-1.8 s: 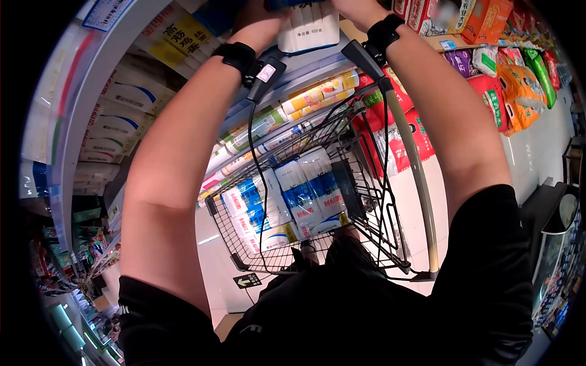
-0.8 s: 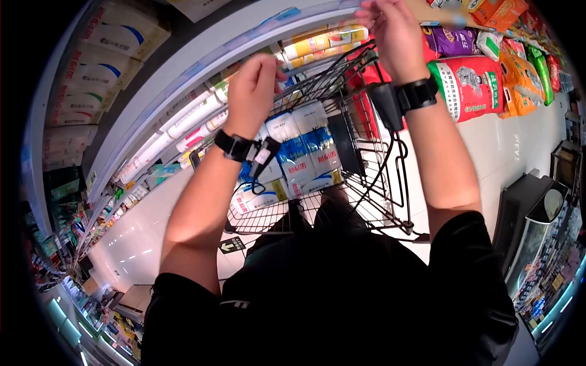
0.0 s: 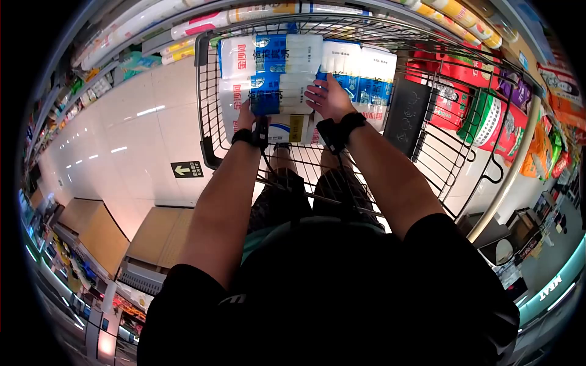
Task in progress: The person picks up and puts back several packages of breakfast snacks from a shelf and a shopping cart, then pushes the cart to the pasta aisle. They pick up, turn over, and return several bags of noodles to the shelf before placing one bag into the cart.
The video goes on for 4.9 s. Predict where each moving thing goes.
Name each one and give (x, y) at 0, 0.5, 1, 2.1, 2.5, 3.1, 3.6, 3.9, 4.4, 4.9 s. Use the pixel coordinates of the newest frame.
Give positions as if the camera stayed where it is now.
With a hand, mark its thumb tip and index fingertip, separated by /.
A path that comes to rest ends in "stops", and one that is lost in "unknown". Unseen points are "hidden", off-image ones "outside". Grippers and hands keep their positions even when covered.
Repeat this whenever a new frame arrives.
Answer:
white and blue noodle bag: (272, 54) (272, 54) (272, 54) (272, 54) (272, 54) (272, 54) (272, 54) (267, 54) (267, 62) (280, 113)
left hand: (247, 95)/(257, 97) (259, 97)/(258, 98) (274, 120)/(268, 98) unknown
right hand: (331, 71)/(315, 80) (332, 66)/(313, 76) (325, 85)/(343, 48) unknown

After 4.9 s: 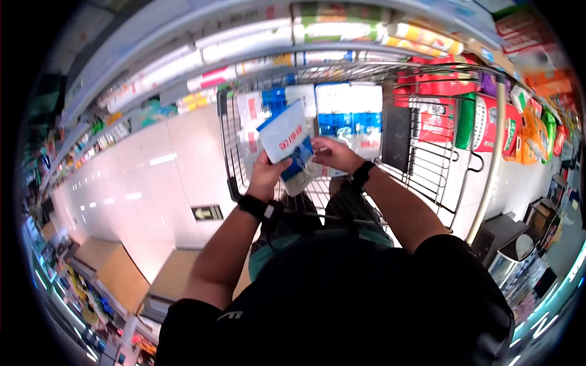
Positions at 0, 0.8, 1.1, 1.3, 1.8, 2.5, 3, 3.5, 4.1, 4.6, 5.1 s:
white and blue noodle bag: (292, 150) hidden hidden outside (471, 4) hidden hidden hidden hidden hidden hidden
white and blue noodle bag: (335, 122) (335, 122) (335, 122) (335, 122) (335, 122) (335, 122) (332, 126) (310, 166) (389, 124) hidden hidden

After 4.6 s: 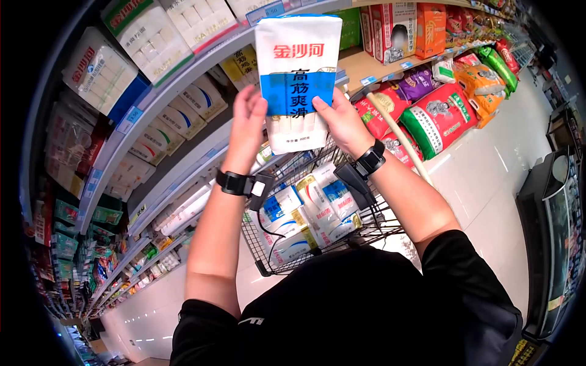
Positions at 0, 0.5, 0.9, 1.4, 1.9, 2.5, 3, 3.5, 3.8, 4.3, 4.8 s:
white and blue noodle bag: (297, 86) (308, 120) (343, 118) (414, 94) (346, 50) (319, 42) (310, 36) stops
white and blue noodle bag: (335, 190) (335, 190) (335, 190) (335, 190) (335, 190) (335, 190) (335, 190) (335, 190) (335, 190) (323, 185) (319, 196)
left hand: (264, 96)/(256, 82) (285, 141)/(284, 128) (347, 150)/(320, 127) (405, 121)/(386, 101) (331, 64)/(321, 55) (308, 46)/(309, 55) (293, 93)/(296, 91) (336, 204)/(335, 208) (341, 203)/(334, 206) (329, 205)/(321, 203) (304, 189)/(308, 183)
right hand: (314, 96)/(309, 87) (346, 113)/(336, 100) (376, 121)/(372, 97) (418, 107)/(414, 85) (357, 53)/(361, 41) (329, 41)/(333, 34) (332, 40)/(339, 34) (337, 152)/(333, 159) (339, 155)/(336, 163) (322, 187)/(325, 183) (316, 201)/(314, 191)

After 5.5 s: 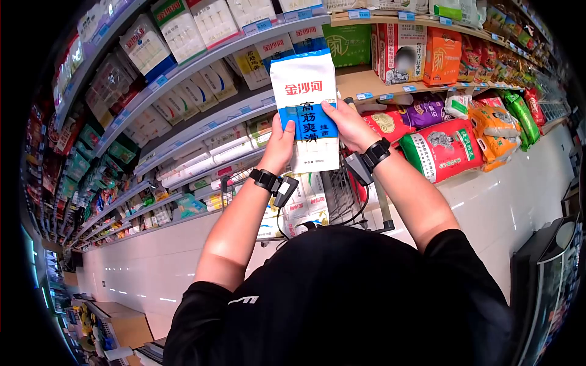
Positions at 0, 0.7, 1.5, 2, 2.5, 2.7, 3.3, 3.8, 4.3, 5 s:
white and blue noodle bag: (307, 113) (327, 88) (322, 56) (312, 55) (314, 59) (314, 59) (314, 59) hidden hidden hidden
left hand: (292, 118)/(289, 108) (299, 93)/(298, 80) (313, 64)/(299, 67) (301, 60)/(294, 68) (273, 117)/(280, 119) (253, 175)/(260, 176) (232, 211)/(242, 213) (242, 199)/(250, 201) (254, 194)/(257, 195) (250, 196)/(255, 198)
right hand: (323, 100)/(314, 101) (334, 84)/(329, 74) (327, 56)/(332, 51) (322, 51)/(328, 49) (339, 95)/(336, 96) (326, 127)/(321, 129) (269, 163)/(270, 166) (257, 181)/(260, 177) (254, 183)/(260, 177) (254, 191)/(261, 189)

